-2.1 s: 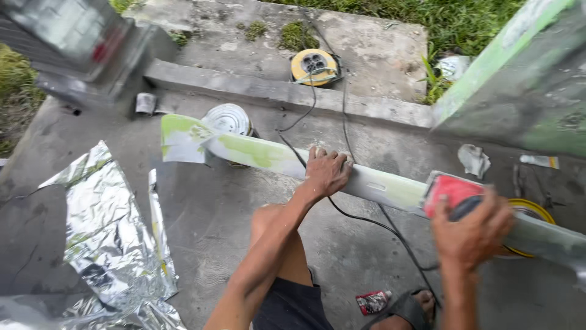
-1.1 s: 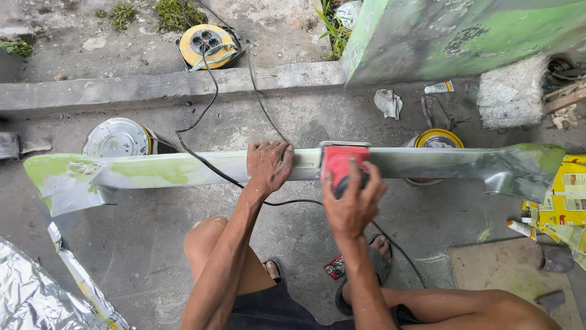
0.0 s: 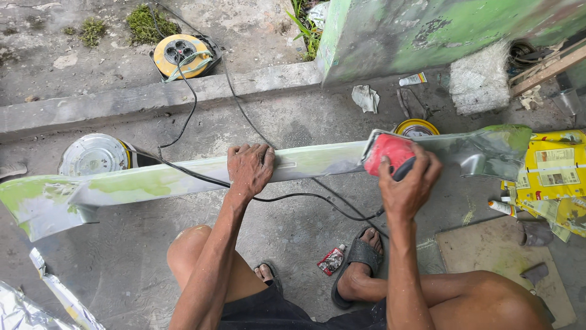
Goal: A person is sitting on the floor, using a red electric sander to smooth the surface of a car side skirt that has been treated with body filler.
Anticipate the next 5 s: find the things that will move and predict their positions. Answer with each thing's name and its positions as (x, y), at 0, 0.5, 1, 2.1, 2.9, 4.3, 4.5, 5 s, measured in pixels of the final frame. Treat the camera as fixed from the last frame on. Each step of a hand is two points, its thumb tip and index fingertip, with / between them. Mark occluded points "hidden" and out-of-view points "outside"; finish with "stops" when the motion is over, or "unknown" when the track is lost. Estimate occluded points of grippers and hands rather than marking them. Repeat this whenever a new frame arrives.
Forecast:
red electric sander: (389, 155) (313, 162) (355, 159) (329, 161) (358, 158) (309, 174) (321, 168) (335, 163)
right hand: (387, 163)/(415, 146) (300, 172)/(315, 153) (348, 165)/(371, 149) (318, 170)/(338, 151) (349, 164)/(373, 146) (298, 189)/(306, 176) (311, 182)/(322, 167) (327, 173)/(345, 154)

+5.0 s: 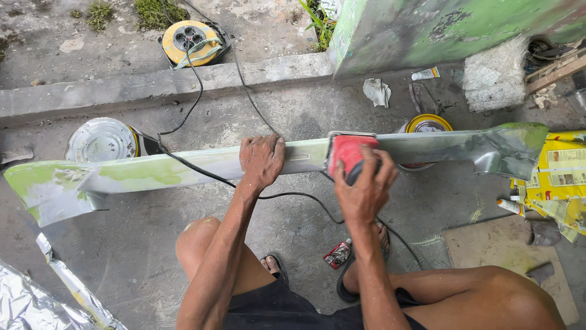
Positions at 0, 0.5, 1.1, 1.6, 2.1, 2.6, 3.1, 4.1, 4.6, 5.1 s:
red electric sander: (352, 156) (318, 155) (411, 147) (357, 158) (359, 174) (351, 178) (372, 176) (365, 174) (359, 166) (351, 151)
right hand: (342, 165)/(363, 147) (305, 167)/(318, 149) (411, 151)/(443, 137) (347, 169)/(366, 152) (347, 185)/(367, 180) (338, 188)/(359, 185) (359, 182)/(384, 183) (353, 183)/(377, 180) (347, 176)/(369, 162) (337, 162)/(356, 144)

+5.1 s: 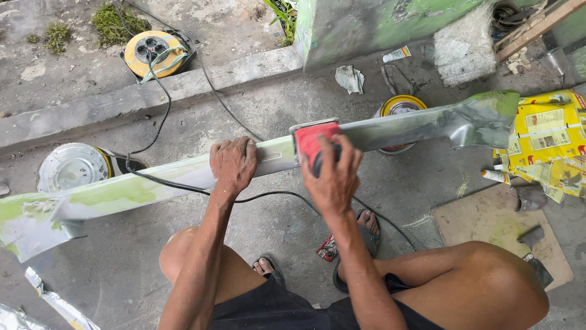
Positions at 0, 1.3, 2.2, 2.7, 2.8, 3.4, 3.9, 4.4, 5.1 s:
red electric sander: (318, 145) (294, 154) (410, 127) (363, 139) (345, 142) (322, 145) (396, 129) (384, 132) (342, 140)
right hand: (307, 158)/(321, 137) (283, 173)/(288, 154) (407, 129)/(437, 106) (355, 150)/(373, 128) (336, 156)/(353, 133) (311, 160)/(323, 140) (394, 133)/(419, 112) (382, 138)/(406, 117) (333, 153)/(349, 130)

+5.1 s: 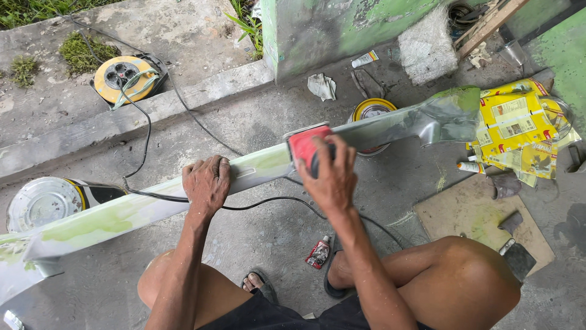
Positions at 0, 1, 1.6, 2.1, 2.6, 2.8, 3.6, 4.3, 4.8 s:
red electric sander: (310, 149) (290, 142) (249, 145) (376, 116) (336, 127) (304, 141) (270, 172) (259, 180) (227, 183)
long gray and green car side skirt: (238, 173) (238, 174) (229, 177) (239, 173) (242, 173) (239, 174) (238, 174) (224, 179) (217, 180)
left hand: (224, 160)/(225, 167) (223, 161)/(225, 162) (210, 154)/(209, 146) (226, 158)/(224, 173) (231, 158)/(226, 170) (228, 157)/(226, 173) (221, 157)/(226, 173) (206, 145)/(216, 167) (206, 151)/(215, 145)
right hand: (304, 163)/(315, 140) (287, 143)/(292, 112) (241, 150)/(241, 124) (375, 110)/(388, 83) (337, 124)/(345, 97) (301, 145)/(310, 118) (261, 185)/(269, 170) (251, 193)/(256, 179) (221, 201)/(218, 180)

